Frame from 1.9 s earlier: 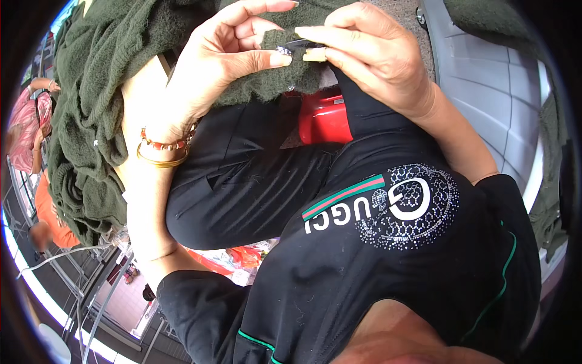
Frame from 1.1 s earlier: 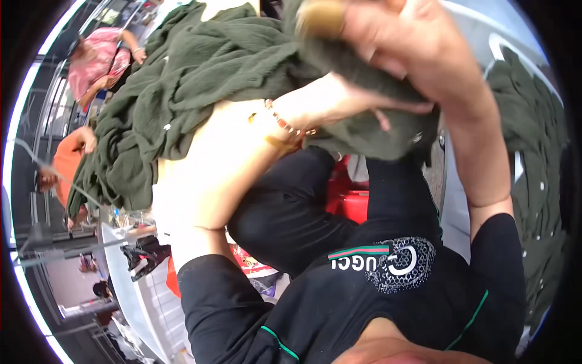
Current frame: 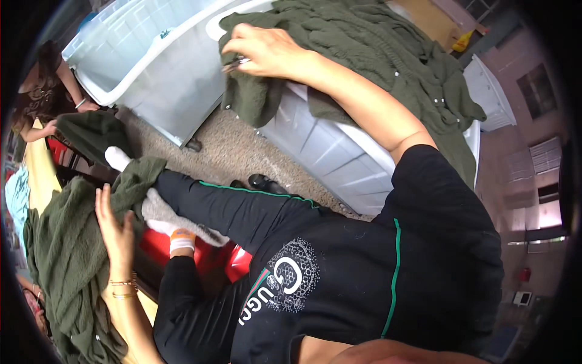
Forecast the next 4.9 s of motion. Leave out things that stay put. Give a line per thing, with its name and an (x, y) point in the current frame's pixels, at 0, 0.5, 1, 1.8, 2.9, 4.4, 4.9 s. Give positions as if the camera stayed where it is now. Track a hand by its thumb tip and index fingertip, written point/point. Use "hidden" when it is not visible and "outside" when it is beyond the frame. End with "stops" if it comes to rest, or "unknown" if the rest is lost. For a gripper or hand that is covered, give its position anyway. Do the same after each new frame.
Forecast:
black thread snips: (236, 64) (365, 40) (400, 61) hidden (245, 123) hidden hidden
fuzzy green cardigan: hidden (375, 73) (401, 86) (235, 262) (213, 209) (176, 274) (174, 255)
left hand: (126, 213)/(107, 185) (169, 227)/(153, 191) (171, 226)/(160, 185) (170, 205)/(133, 164) (141, 232)/(139, 229) (54, 240)/(44, 227) (160, 248)/(121, 263)
right hand: (234, 68)/(227, 56) (351, 44)/(358, 32) (389, 65)/(396, 68) (117, 189)/(114, 168) (239, 131)/(236, 132) (125, 8)/(80, 33) unknown

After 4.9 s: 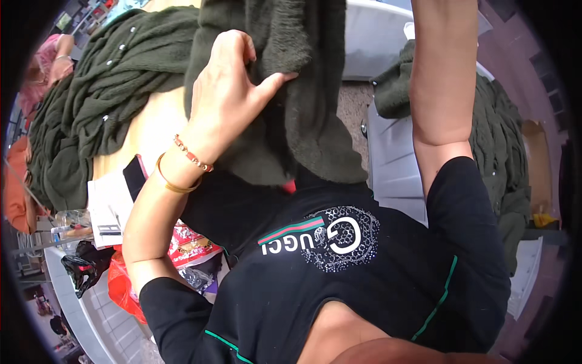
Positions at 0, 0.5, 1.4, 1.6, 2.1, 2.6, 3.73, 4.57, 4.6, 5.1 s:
black thread snips: hidden hidden (294, 46) (308, 46) (318, 56) (323, 51) (270, 55) (280, 64) (281, 64) (285, 63)
fuzzy green cardigan: (286, 96) (252, 121) (273, 100) (278, 100) (278, 100) (279, 99) (257, 93) (253, 94) (253, 92) (251, 83)
left hand: (290, 80)/(254, 57) (172, 79)/(194, 59) (238, 47)/(248, 51) (246, 51)/(261, 53) (256, 77)/(259, 60) (258, 82)/(264, 68) (242, 49)/(247, 50) (251, 42)/(255, 41) (252, 41)/(257, 40) (243, 55)/(247, 51)

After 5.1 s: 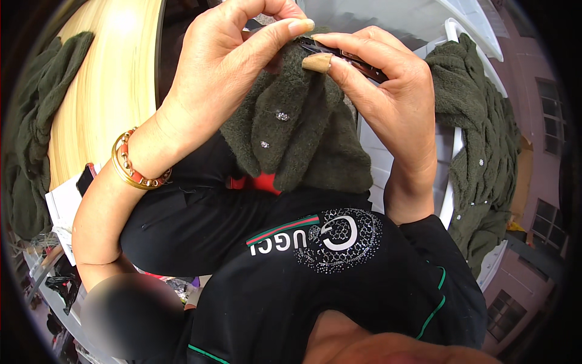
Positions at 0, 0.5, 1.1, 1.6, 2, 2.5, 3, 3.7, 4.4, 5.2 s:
black thread snips: (338, 56) (340, 58) (334, 56) (330, 55) (344, 54) (351, 57) (364, 53) (324, 73) (304, 97) (307, 83)
fuzzy green cardigan: (298, 123) (297, 125) (291, 125) (306, 125) (311, 121) (311, 122) (313, 113) (298, 126) (297, 128) (293, 132)
left hand: (283, 40)/(294, 34) (310, 16)/(319, 13) (273, 14)/(274, 19) (298, 98)/(310, 70) (282, 93)/(290, 78) (287, 93)/(286, 89) (283, 53)/(289, 44) (274, 68)/(283, 62) (276, 69)/(288, 72) (279, 50)/(284, 55)
right hand: (337, 63)/(323, 38) (339, 63)/(325, 39) (314, 53)/(308, 36) (320, 52)/(310, 58) (330, 51)/(321, 55) (336, 56)/(328, 59) (382, 79)/(379, 52) (329, 86)/(320, 65) (307, 106)/(302, 86) (313, 94)/(309, 78)

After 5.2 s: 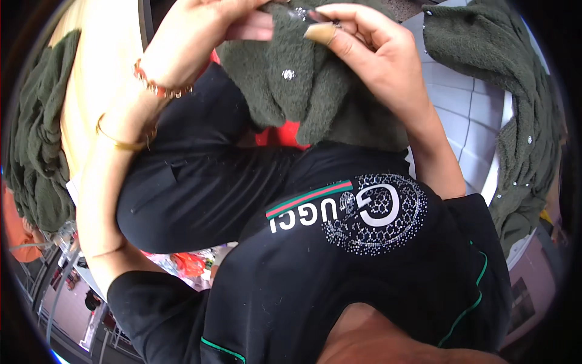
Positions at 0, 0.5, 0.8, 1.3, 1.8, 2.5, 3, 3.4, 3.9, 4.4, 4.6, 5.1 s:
black thread snips: (323, 18) (384, 2) (385, 3) outside hidden hidden hidden hidden hidden (378, 25) (368, 46) (346, 53)
fuzzy green cardigan: (311, 80) (329, 76) (337, 74) (334, 66) (337, 74) (331, 74) (334, 74) (332, 76) (329, 77) (331, 80) (328, 83) (326, 86)
left hand: outside (289, 17)/(294, 13) (314, 55)/(313, 47) (278, 8)/(283, 4) (316, 51)/(306, 36) (307, 43)/(296, 33) (305, 46)/(299, 29) (316, 52)/(302, 34) (299, 37)/(294, 31) (286, 35)/(286, 39) (282, 31)/(283, 35) (294, 24)/(299, 27)
right hand: (333, 32)/(325, 13) outside/(359, 1) outside outside outside outside outside outside outside (360, 21)/(360, 6) (358, 50)/(354, 28) (348, 61)/(339, 39)

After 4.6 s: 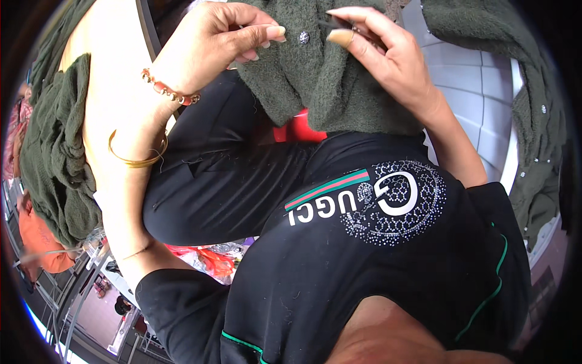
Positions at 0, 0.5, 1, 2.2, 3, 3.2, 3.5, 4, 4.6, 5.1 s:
black thread snips: (353, 30) (332, 41) (332, 41) (339, 39) (324, 46) (320, 47) (325, 43) (321, 41) (352, 28) (442, 4)
fuzzy green cardigan: (323, 73) (320, 75) (321, 76) (322, 80) (316, 80) (313, 80) (316, 78) (314, 79) (314, 47) outside
left hand: (268, 32)/(272, 35) (276, 23)/(283, 25) (275, 17)/(282, 18) (287, 54)/(280, 42) (268, 28)/(273, 30) (262, 20)/(270, 30) (258, 20)/(272, 26) (258, 22)/(273, 28) (257, 12)/outside unknown
right hand: (344, 35)/(336, 15) (336, 47)/(323, 28) (333, 48)/(322, 31) (342, 51)/(338, 25) (333, 74)/(328, 41) (323, 59)/(311, 34) (328, 52)/(319, 27) (324, 50)/(316, 28) (352, 37)/(341, 16) (430, 2)/outside

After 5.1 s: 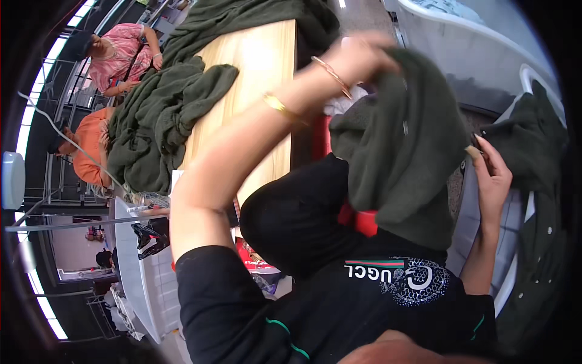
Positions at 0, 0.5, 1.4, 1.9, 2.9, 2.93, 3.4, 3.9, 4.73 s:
black thread snips: (482, 153) (490, 156) (548, 236) hidden (455, 122) (446, 116) (324, 61) (375, 130) (535, 296)
fuzzy green cardigan: (405, 150) (211, 38) (239, 70) stops
fuzzy green cardigan: hidden hidden hidden hidden (414, 80) (387, 69) (455, 130) (513, 177) (392, 88)
left hand: (381, 61)/(385, 54) (116, 27)/(102, 37) (388, 157)/(418, 131) (384, 157)/(414, 131) (409, 121)/(412, 72) (406, 118)/(411, 70) (372, 219)/(366, 200) (492, 186)/(520, 132) (207, 51)/(233, 31)
right hand: (474, 152)/(477, 134) (485, 158)/(489, 142) unknown

